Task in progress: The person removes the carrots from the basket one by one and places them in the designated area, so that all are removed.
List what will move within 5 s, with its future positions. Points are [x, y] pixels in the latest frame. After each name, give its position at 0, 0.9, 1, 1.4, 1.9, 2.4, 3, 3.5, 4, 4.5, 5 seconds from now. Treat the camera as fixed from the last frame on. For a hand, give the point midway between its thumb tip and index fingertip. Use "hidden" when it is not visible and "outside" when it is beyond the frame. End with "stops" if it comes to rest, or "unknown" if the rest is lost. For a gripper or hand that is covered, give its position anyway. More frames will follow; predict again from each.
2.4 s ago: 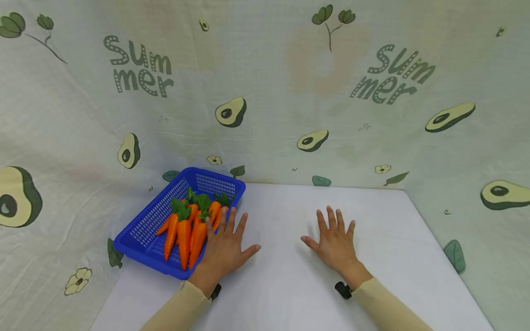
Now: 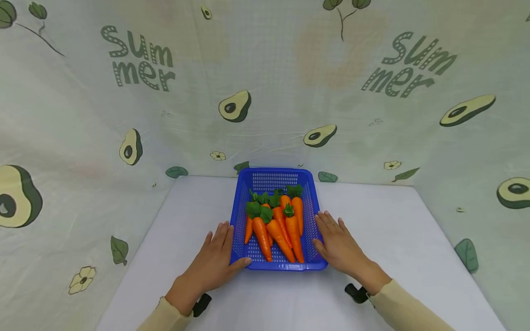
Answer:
orange toy carrot: [278, 235] [278, 235] [278, 235] [278, 235] [278, 235] [279, 236] [277, 235] [281, 217] [301, 203] [337, 195] [338, 201]
right hand: [318, 231] [321, 232] [321, 232] [310, 219] [284, 222] [281, 231] [272, 232] [280, 207] [306, 193] [343, 186] [343, 192]

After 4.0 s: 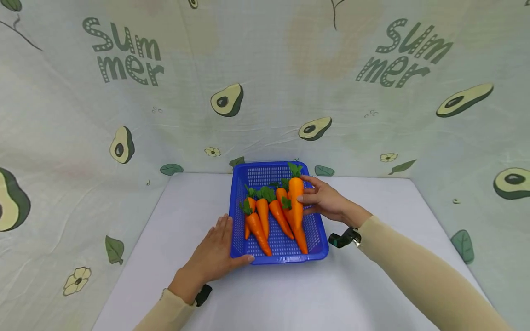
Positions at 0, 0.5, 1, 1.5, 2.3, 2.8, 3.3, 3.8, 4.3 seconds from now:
orange toy carrot: [296, 198] [332, 189] [334, 195] [331, 198] [327, 199] stops
right hand: [301, 188] [338, 179] [339, 186] [333, 191] [328, 193] [330, 193] [333, 192] [337, 187] [318, 172]

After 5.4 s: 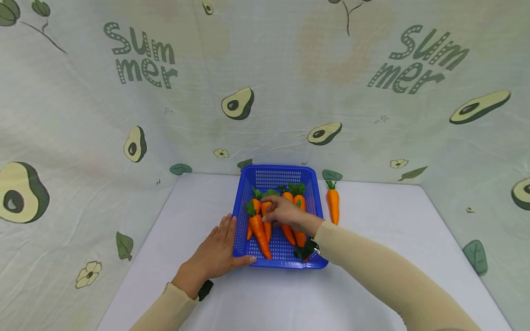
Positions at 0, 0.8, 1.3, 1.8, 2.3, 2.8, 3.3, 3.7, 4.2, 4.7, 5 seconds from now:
orange toy carrot: [258, 231] [258, 233] [254, 233] [256, 218] [266, 207] [283, 193] [303, 185] [324, 180] [349, 185] [355, 194] [355, 198]
right hand: [262, 212] [256, 226] [252, 230] [254, 211] [265, 197] [283, 184] [304, 176] [327, 171] [351, 174] [359, 185] [358, 191]

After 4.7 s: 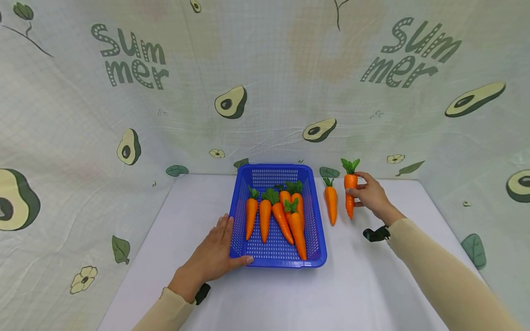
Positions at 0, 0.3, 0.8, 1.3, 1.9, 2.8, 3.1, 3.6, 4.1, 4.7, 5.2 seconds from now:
orange toy carrot: [350, 191] [350, 195] [347, 201] [345, 202] stops
right hand: [355, 182] [355, 188] [351, 194] [351, 196] [352, 197] [353, 198] [354, 196] [340, 184] [298, 182] [258, 195] [254, 198]

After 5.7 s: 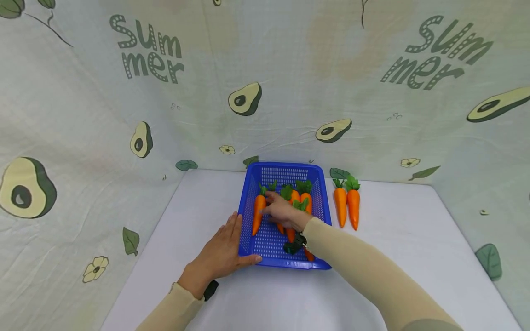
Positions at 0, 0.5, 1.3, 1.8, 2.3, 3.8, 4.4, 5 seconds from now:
orange toy carrot: [259, 211] [260, 209] [255, 219] [261, 209] [272, 202] [318, 194] [347, 194] [371, 195]
right hand: [263, 205] [264, 206] [258, 210] [263, 200] [275, 192] [324, 184] [353, 182] [376, 185]

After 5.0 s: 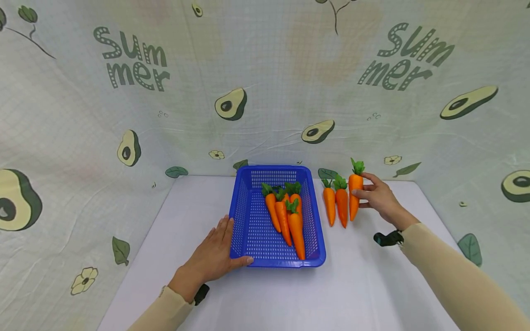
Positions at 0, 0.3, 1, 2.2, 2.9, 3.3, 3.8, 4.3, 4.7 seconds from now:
orange toy carrot: [355, 191] [361, 195] [360, 202] [355, 202] stops
right hand: [360, 182] [366, 187] [366, 195] [362, 198] [365, 197] [367, 196] [360, 191] [337, 180] [301, 182]

